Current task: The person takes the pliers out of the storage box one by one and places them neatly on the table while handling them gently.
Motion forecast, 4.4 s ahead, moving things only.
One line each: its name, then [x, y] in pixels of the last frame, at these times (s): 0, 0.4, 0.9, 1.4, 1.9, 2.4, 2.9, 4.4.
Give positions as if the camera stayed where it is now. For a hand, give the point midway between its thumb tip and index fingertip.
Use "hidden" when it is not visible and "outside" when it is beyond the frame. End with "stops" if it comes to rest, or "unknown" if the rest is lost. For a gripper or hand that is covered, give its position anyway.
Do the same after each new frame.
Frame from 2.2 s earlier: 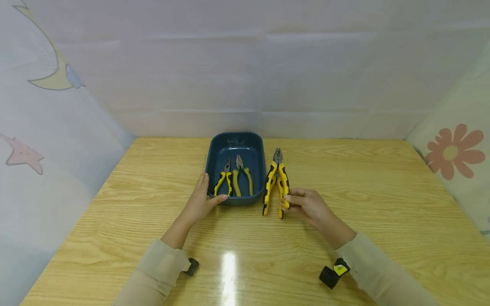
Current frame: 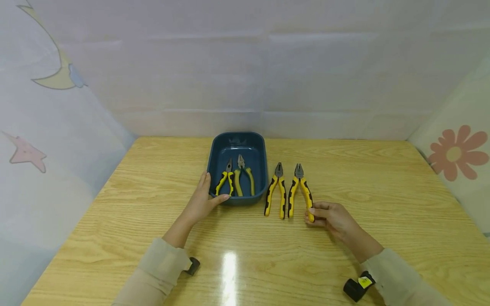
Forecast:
right hand: [312, 209] [315, 208] [315, 209] [315, 210] [315, 212] [317, 213] [319, 214] [303, 195]

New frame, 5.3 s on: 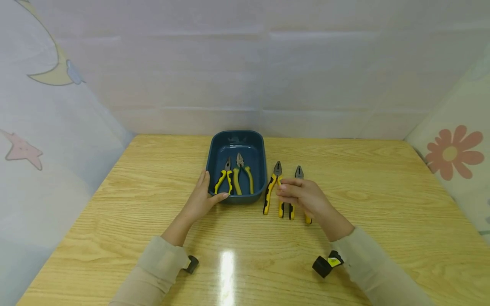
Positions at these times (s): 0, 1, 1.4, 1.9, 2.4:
right hand: [286, 184] [272, 174] [267, 172] [258, 171] unknown

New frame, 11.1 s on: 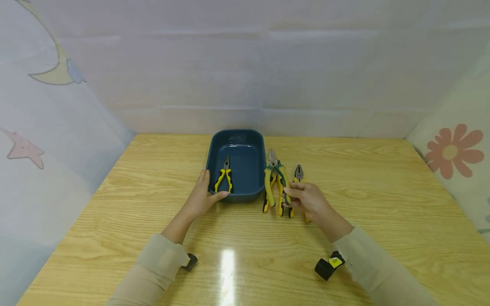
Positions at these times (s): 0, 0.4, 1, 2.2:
green and olive-yellow pliers: [275, 172] [282, 173] [293, 178] [315, 183]
right hand: [293, 186] [299, 188] [308, 195] [328, 199]

